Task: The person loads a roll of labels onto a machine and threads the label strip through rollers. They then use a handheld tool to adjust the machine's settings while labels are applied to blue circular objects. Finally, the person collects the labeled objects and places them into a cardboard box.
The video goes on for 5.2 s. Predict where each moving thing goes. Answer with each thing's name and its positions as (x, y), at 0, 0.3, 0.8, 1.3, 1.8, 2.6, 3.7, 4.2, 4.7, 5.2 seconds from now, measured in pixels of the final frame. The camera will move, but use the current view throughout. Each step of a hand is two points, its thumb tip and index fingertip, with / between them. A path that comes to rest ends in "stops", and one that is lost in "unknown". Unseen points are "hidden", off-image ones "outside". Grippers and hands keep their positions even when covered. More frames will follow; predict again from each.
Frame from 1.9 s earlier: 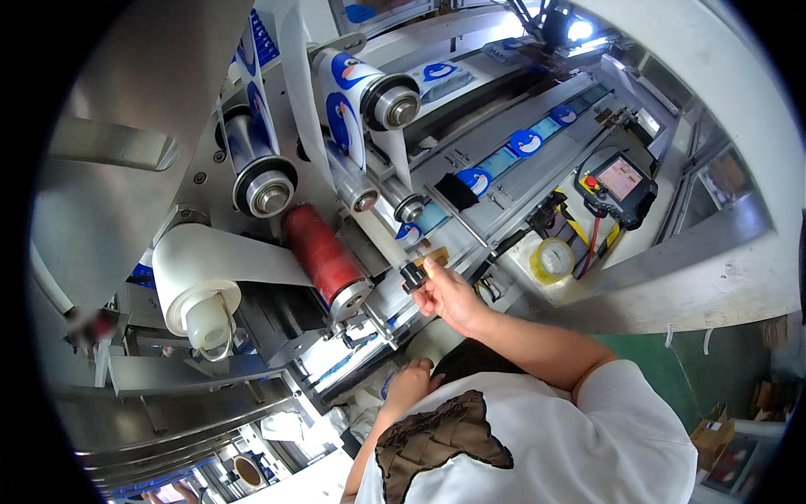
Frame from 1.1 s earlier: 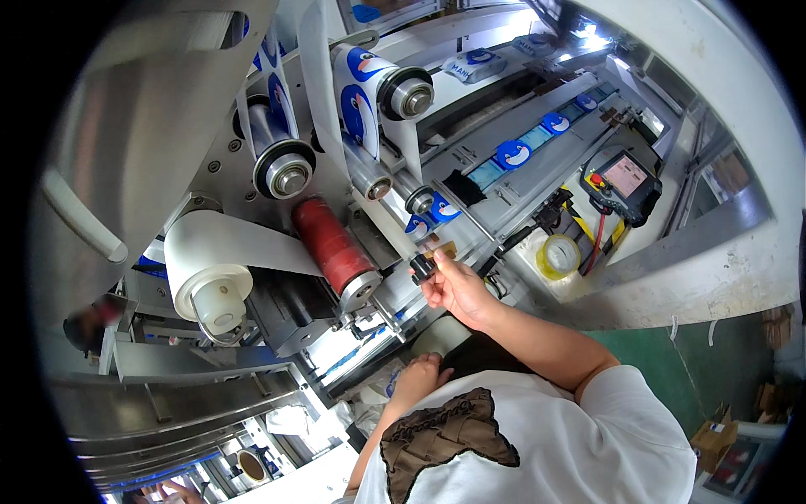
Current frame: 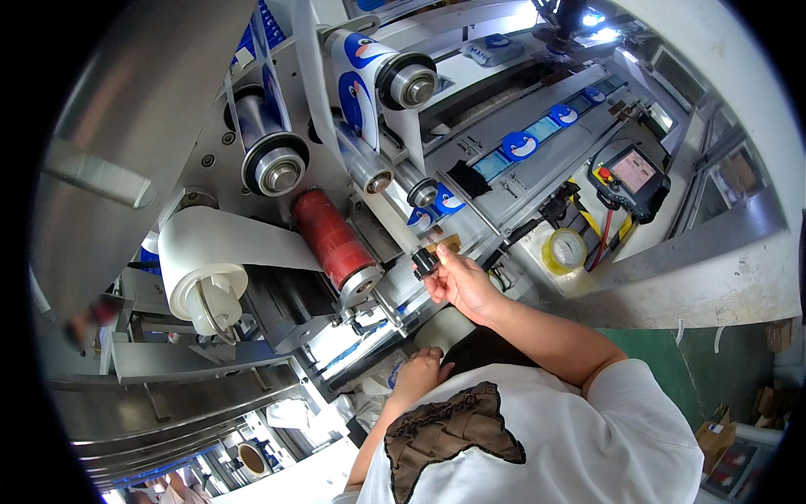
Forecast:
right hand: (444, 247)/(418, 265) (444, 246)/(418, 267) (444, 245)/(418, 268) (444, 246)/(419, 268) (444, 246)/(419, 268) (443, 246)/(422, 270) (419, 274)/(439, 258) (411, 280)/(430, 255) stops

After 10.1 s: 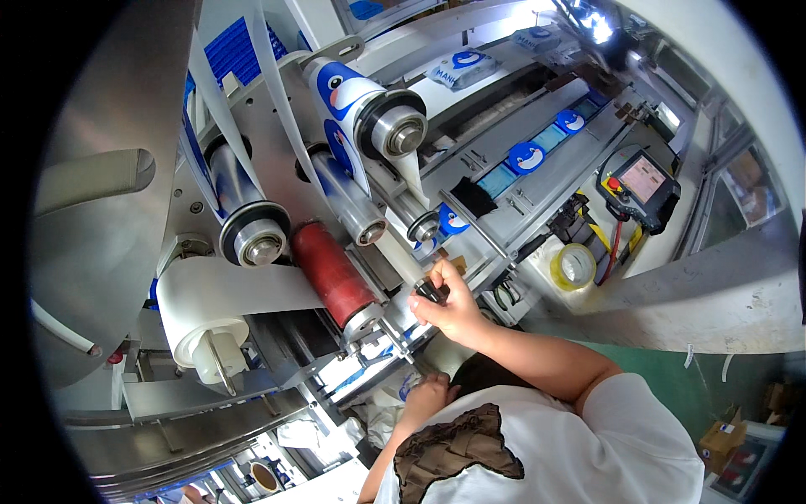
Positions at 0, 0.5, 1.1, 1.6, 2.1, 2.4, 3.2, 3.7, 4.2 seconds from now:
blue oval plastic lid: hidden hidden hidden hidden hidden (520, 163) (520, 163) (520, 163) (505, 122)
right hand: (412, 303)/(436, 287) (411, 303)/(434, 288) (409, 303)/(433, 289) (420, 289)/(428, 294) (423, 288)/(424, 299) (424, 287)/(422, 300) (422, 288)/(421, 295) (523, 137)/(541, 134) (521, 130)/(525, 130)

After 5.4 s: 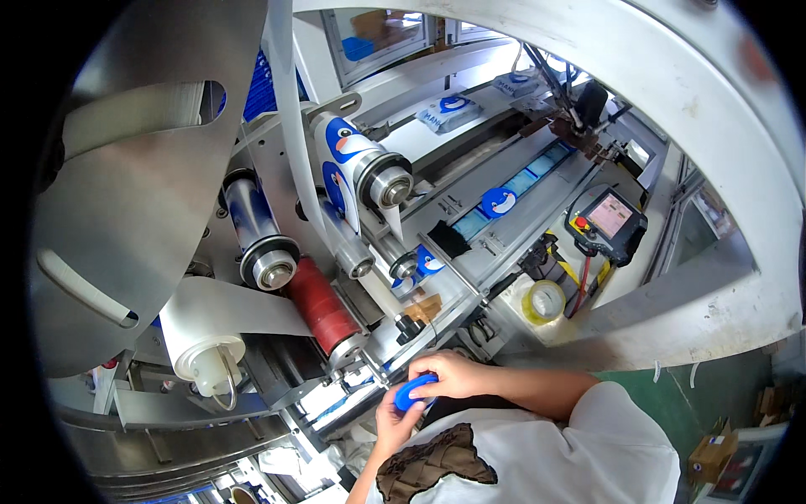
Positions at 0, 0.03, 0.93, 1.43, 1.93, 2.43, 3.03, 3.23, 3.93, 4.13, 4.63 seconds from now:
blue oval plastic lid: (414, 391) (415, 391) (419, 393) (428, 394) stops
blue oval plastic lid: hidden hidden hidden hidden hidden hidden hidden hidden (428, 259) (428, 259) (471, 221)
left hand: (409, 401)/(413, 387) (418, 401)/(415, 387) (430, 399)/(414, 402) (433, 401)/(416, 404) (435, 403)/(419, 404) (434, 404)/(419, 403) stops
right hand: (416, 399)/(420, 386) (416, 398)/(420, 385) (419, 397)/(422, 382) (411, 316)/(405, 326) (411, 311)/(408, 332) (408, 316)/(409, 334) (445, 280)/(434, 296) (467, 228)/(468, 226) (464, 210)/(469, 210) (456, 215)/(461, 213) (469, 213)/(481, 201)

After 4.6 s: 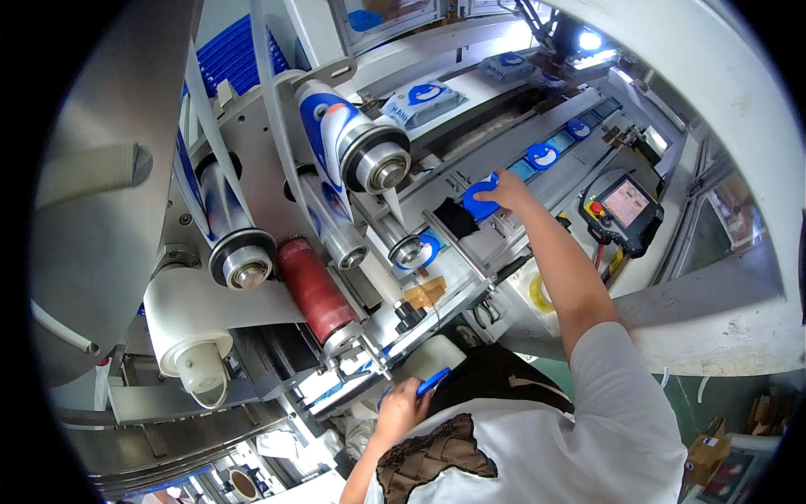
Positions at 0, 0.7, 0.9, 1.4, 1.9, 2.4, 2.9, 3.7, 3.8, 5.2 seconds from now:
blue oval plastic lid: (432, 382) (421, 380) (419, 381) (419, 381) (430, 401) (412, 388) stops
blue oval plastic lid: (481, 199) (452, 376) (441, 381) (436, 382) (444, 377) (425, 381) (426, 384) stops
blue penguin label sticker: hidden (457, 344) (448, 358) (462, 357) (524, 337) (440, 420) stops
right hand: (479, 190)/(492, 178) (458, 372)/(444, 349) (441, 386)/(425, 362) (473, 347)/(446, 344) (520, 334)/(506, 330) (438, 410)/(431, 410) (414, 302)/(411, 297) (403, 308)/(407, 307) (403, 309)/(407, 306) (395, 325)/(410, 304)

